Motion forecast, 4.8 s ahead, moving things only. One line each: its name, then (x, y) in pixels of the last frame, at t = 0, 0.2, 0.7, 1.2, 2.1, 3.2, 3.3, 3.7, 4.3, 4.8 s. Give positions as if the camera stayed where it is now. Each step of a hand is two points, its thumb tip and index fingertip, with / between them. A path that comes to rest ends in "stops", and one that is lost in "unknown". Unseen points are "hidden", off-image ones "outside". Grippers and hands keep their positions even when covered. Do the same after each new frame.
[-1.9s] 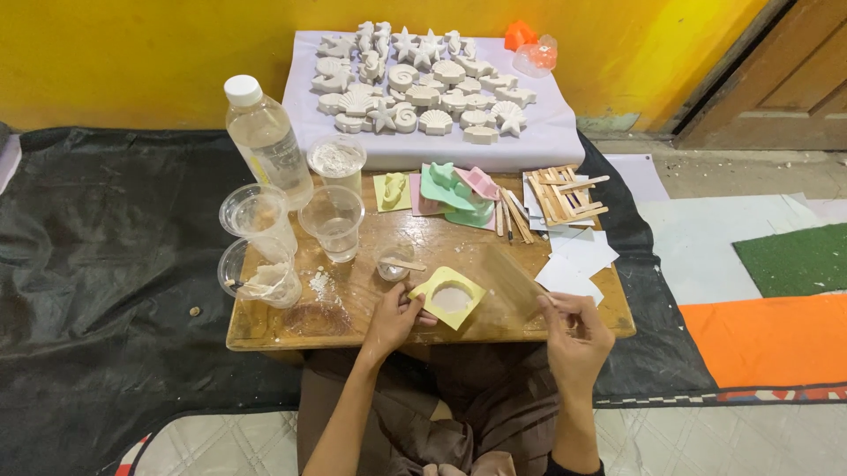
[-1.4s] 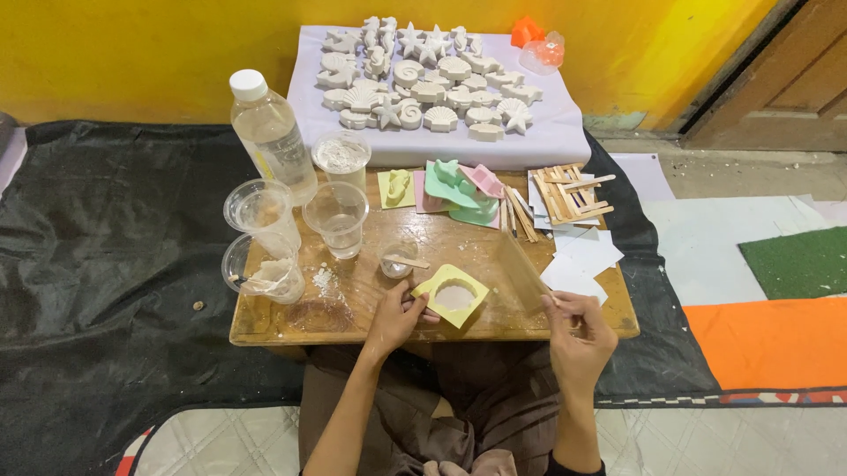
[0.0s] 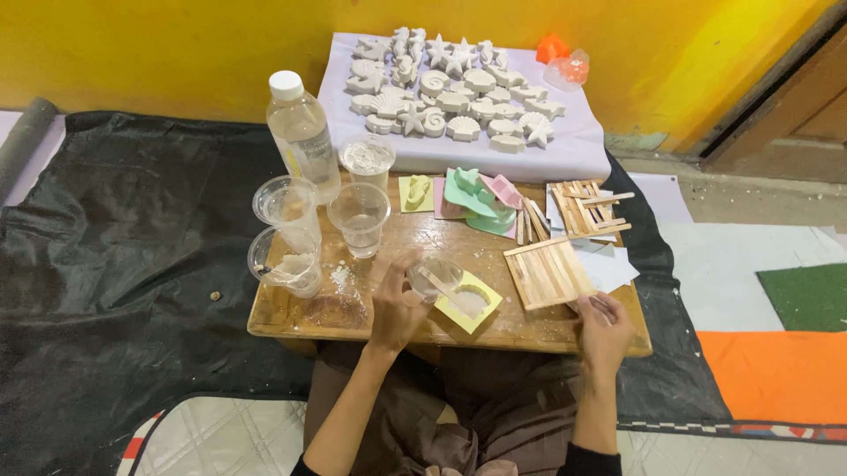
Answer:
small clear mixing cup: (434, 276) (442, 278) (453, 294) (456, 296) (454, 294) stops
wooden stirring stick: (442, 284) (457, 289) (462, 299) (464, 313) (470, 295) (471, 284) (471, 286) (470, 294) (468, 312) (462, 311)
left hand: (440, 288)/(423, 256) (454, 292)/(432, 255) (475, 303)/(459, 272) (477, 308)/(466, 274) (477, 301)/(466, 272) (468, 287)/(455, 270) (463, 288)/(451, 272) (462, 285)/(449, 269) (463, 287)/(456, 273) (461, 291)/(456, 274)
right hand: (580, 296)/(598, 294) (512, 320)/(547, 277) (473, 319)/(463, 311) (489, 322)/(470, 330) (497, 314)/(479, 315) (495, 304)/(484, 302) (489, 314)/(479, 312) (481, 312)/(475, 307) (484, 321)/(468, 317) (486, 310)/(471, 313)

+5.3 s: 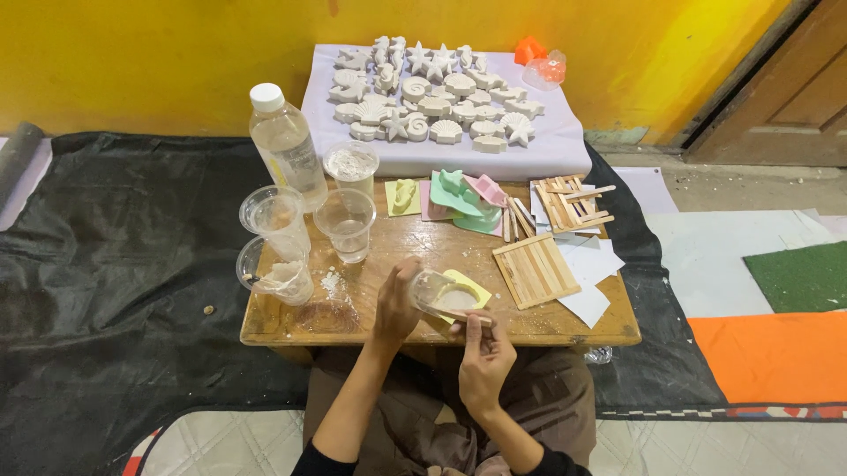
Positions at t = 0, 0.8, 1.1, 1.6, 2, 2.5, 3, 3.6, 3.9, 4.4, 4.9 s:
square panel of popsicle sticks: (535, 271) (535, 271) (535, 271) (535, 271) (535, 271) (535, 271) (535, 271) (534, 268) (536, 254) (502, 282) (502, 281)
small clear mixing cup: (429, 291) (411, 288) (422, 290) (423, 291) (420, 295) (405, 266) (389, 275) stops
wooden stirring stick: (457, 313) (446, 293) (456, 290) (448, 285) (438, 281) (408, 243) (397, 246) stops
left hand: (431, 280)/(422, 270) (425, 280)/(408, 266) (440, 288)/(419, 268) (446, 295)/(426, 274) (442, 316)/(431, 288) (427, 284)/(400, 253) (399, 297)/(359, 262) (442, 306)/(431, 299) (440, 308)/(431, 306) (442, 295)/(433, 307) (442, 311)/(434, 316)
right hand: (471, 319)/(464, 313) (474, 302)/(469, 293) (479, 302)/(475, 296) (468, 291)/(463, 282) (453, 285)/(448, 276) (414, 228)/(408, 225) (542, 267)/(565, 246) (539, 290)/(577, 265) (565, 267)/(572, 263) (535, 289)/(536, 291) (543, 303)/(539, 320)

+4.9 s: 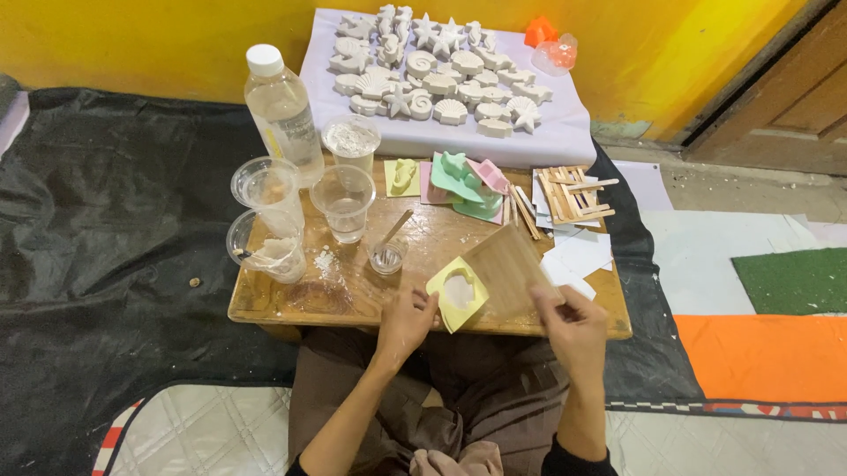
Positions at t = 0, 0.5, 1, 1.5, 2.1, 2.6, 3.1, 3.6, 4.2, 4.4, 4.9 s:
square panel of popsicle sticks: (510, 271) (528, 268) (484, 292) (481, 293) (487, 297) (493, 296) (487, 298) (504, 286) (498, 285) (517, 273) (521, 269)
left hand: (438, 296)/(429, 301) (426, 291)/(419, 291) (434, 287)/(428, 286) (443, 286)/(432, 286) (445, 296)/(437, 302) (447, 297)/(442, 300) (446, 283)/(434, 285) (442, 288)/(432, 294) (445, 285)/(438, 290) (436, 284)/(430, 288) (441, 289)/(436, 293)
right hand: (542, 295)/(537, 311) (545, 285)/(547, 293) (515, 305)/(517, 311) (513, 304)/(518, 315) (515, 305)/(517, 320) (521, 305)/(524, 316) (519, 306)/(522, 318) (533, 301)/(533, 318) (529, 303)/(532, 317) (539, 287)/(535, 305) (539, 287)/(542, 298)

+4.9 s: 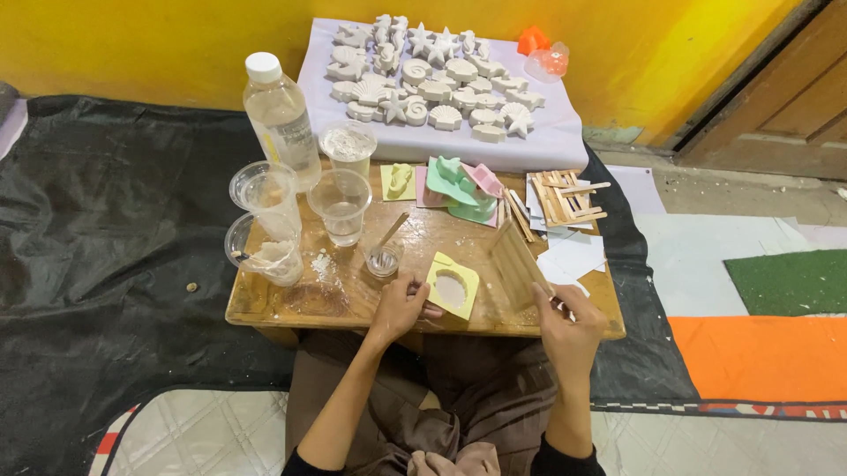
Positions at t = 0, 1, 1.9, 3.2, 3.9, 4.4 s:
square panel of popsicle sticks: (517, 266) (518, 268) (484, 293) (493, 277) (509, 274) (511, 272)
right hand: (536, 287)/(539, 297) (536, 288)/(537, 297) (517, 307)/(518, 318) (523, 295)/(525, 307) (530, 289)/(528, 299) (544, 289)/(544, 300)

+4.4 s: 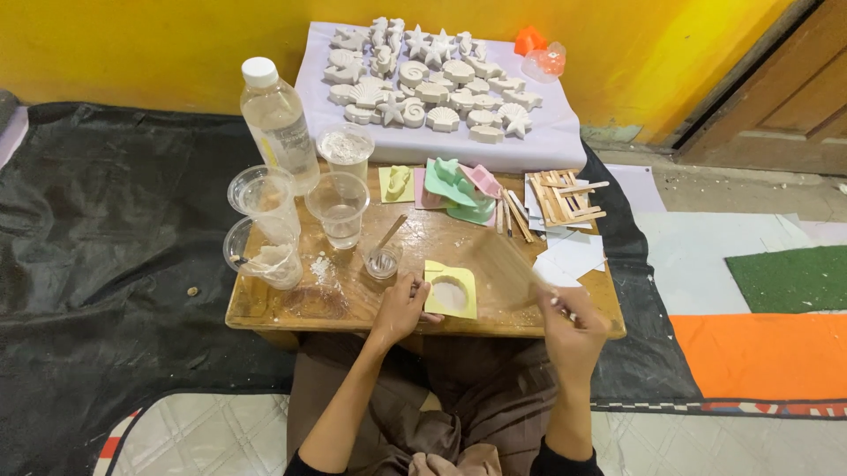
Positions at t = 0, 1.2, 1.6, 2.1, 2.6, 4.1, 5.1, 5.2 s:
yellow square silicone mold with round cavity: (450, 290) (443, 302) (452, 296) (455, 301) (452, 296) (450, 299) (444, 312) (452, 298)
square panel of popsicle sticks: (510, 272) (479, 292) (513, 270) (519, 269) (515, 272) (491, 284) (474, 298) (490, 276)
left hand: (436, 288)/(432, 295) (443, 295)/(422, 299) (448, 306)/(439, 308) (437, 295)/(429, 294) (427, 287)/(427, 278) stops
right hand: (543, 289)/(543, 300) (512, 301)/(517, 298) (532, 288)/(536, 293) (541, 292)/(543, 297) (539, 287)/(540, 298) (520, 299)/(524, 306) (508, 305)/(513, 308) (526, 295)/(527, 296)

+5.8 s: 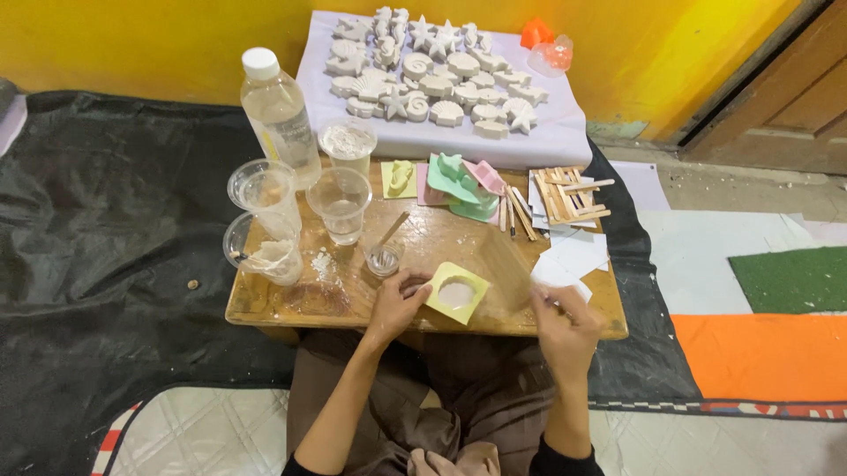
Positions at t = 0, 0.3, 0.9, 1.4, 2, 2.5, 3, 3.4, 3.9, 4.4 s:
yellow square silicone mold with round cavity: (457, 292) (455, 291) (455, 299) (453, 303) (452, 307) (452, 302) (451, 314) (449, 305) stops
square panel of popsicle sticks: (506, 270) (497, 277) (500, 275) (514, 279) (507, 295) (507, 290) (519, 286) (511, 283) (498, 298) (508, 288)
left hand: (433, 286)/(432, 272) (433, 287)/(432, 272) (438, 287)/(427, 272) (436, 288)/(428, 287) (432, 297)/(435, 298) (427, 298)/(432, 287) (434, 298)/(448, 303) (431, 287)/(443, 289) (428, 287)/(441, 293) (428, 285)/(440, 285)
right hand: (534, 289)/(535, 298) (528, 297)/(530, 304) (534, 293)/(532, 297) (549, 297)/(547, 305) (548, 306)/(554, 315) (549, 305)/(552, 319) (563, 305)/(568, 326) (555, 301)/(558, 312) (539, 309)/(546, 316) (533, 306)/(538, 316)

